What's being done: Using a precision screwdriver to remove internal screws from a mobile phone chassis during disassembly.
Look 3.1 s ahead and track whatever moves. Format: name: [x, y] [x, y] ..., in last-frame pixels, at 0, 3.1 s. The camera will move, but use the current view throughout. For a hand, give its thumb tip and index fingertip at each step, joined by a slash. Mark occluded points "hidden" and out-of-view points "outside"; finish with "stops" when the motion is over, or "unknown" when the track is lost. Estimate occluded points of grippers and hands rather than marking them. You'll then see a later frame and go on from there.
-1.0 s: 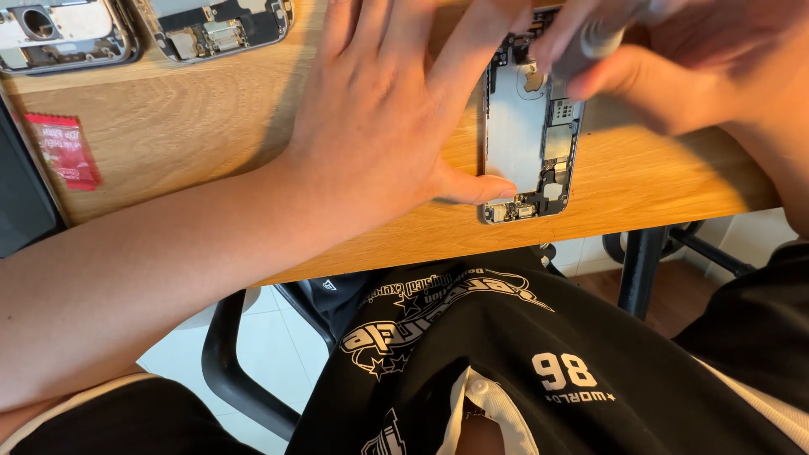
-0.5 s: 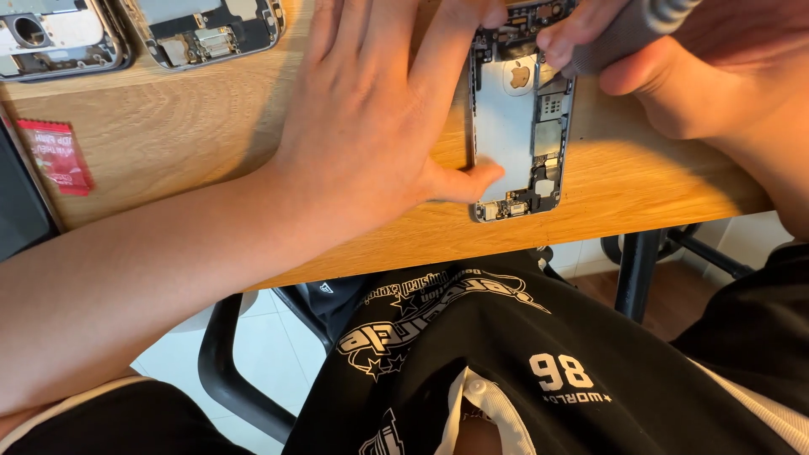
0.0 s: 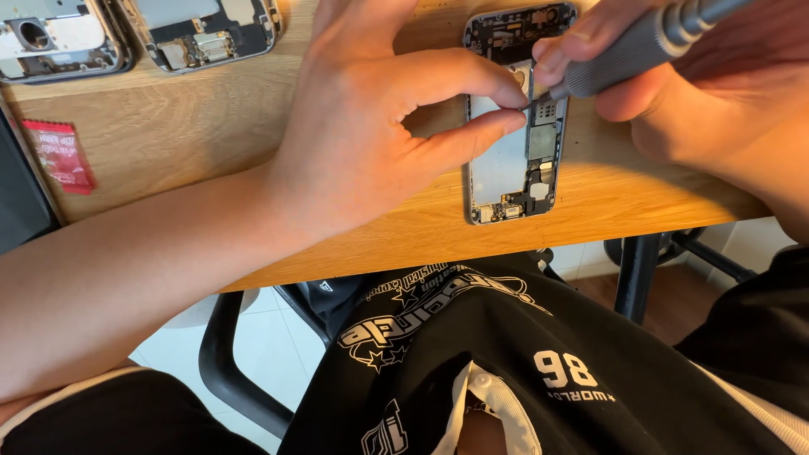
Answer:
gray precision screwdriver: [636, 53] [550, 50]
left hand: [523, 108]/[510, 95] [496, 187]/[448, 21]
right hand: [629, 104]/[588, 47] [562, 100]/[549, 81]

